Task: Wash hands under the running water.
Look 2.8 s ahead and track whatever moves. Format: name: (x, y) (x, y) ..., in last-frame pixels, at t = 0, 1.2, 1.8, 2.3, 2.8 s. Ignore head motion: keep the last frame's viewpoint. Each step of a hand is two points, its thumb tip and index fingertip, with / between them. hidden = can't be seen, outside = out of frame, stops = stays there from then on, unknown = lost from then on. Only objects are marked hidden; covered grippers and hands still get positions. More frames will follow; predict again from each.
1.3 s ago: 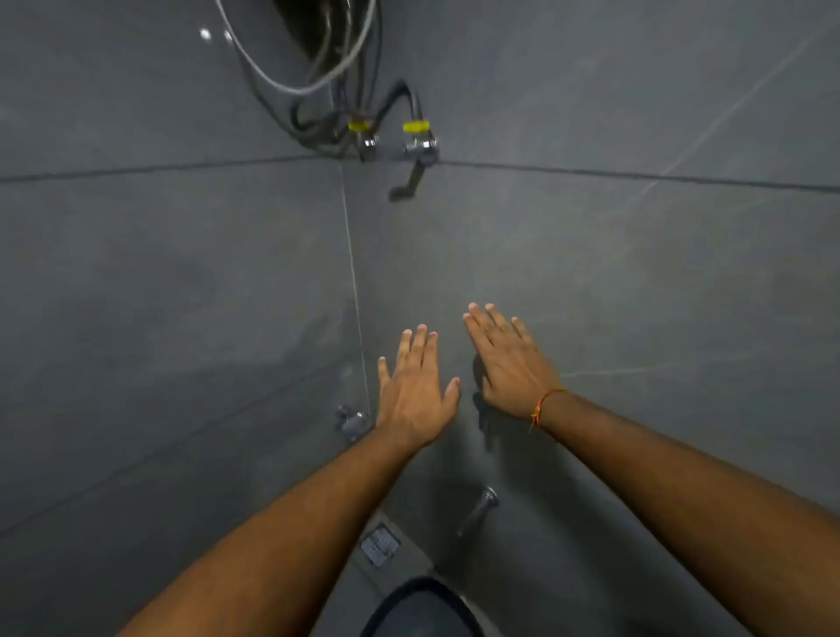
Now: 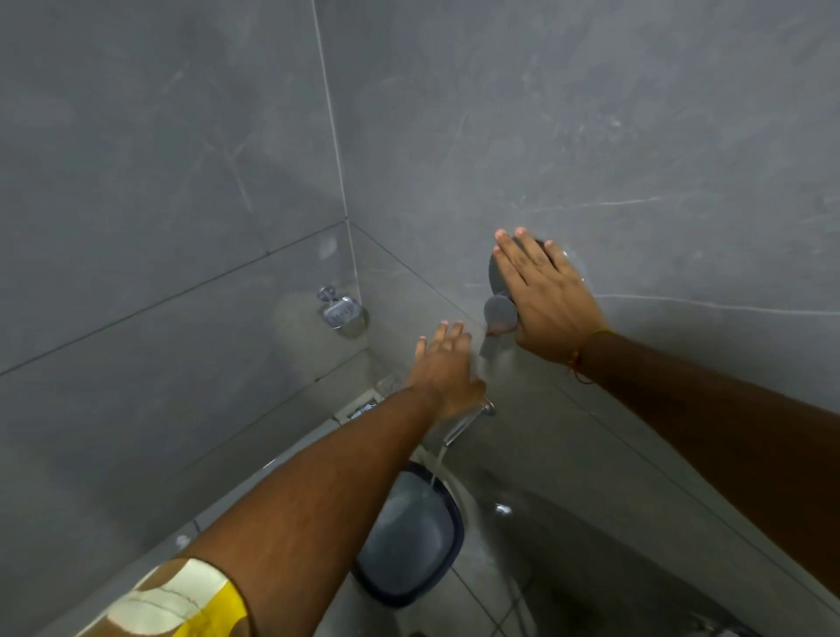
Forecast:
left hand: (482, 380)/(467, 327) (466, 358)/(456, 300) (467, 357)/(456, 298) (451, 358)/(439, 303) (452, 365)/(443, 308)
right hand: (520, 304)/(506, 247) (527, 324)/(514, 266) (519, 293)/(519, 281) (526, 276)/(524, 275) (518, 271)/(503, 246)

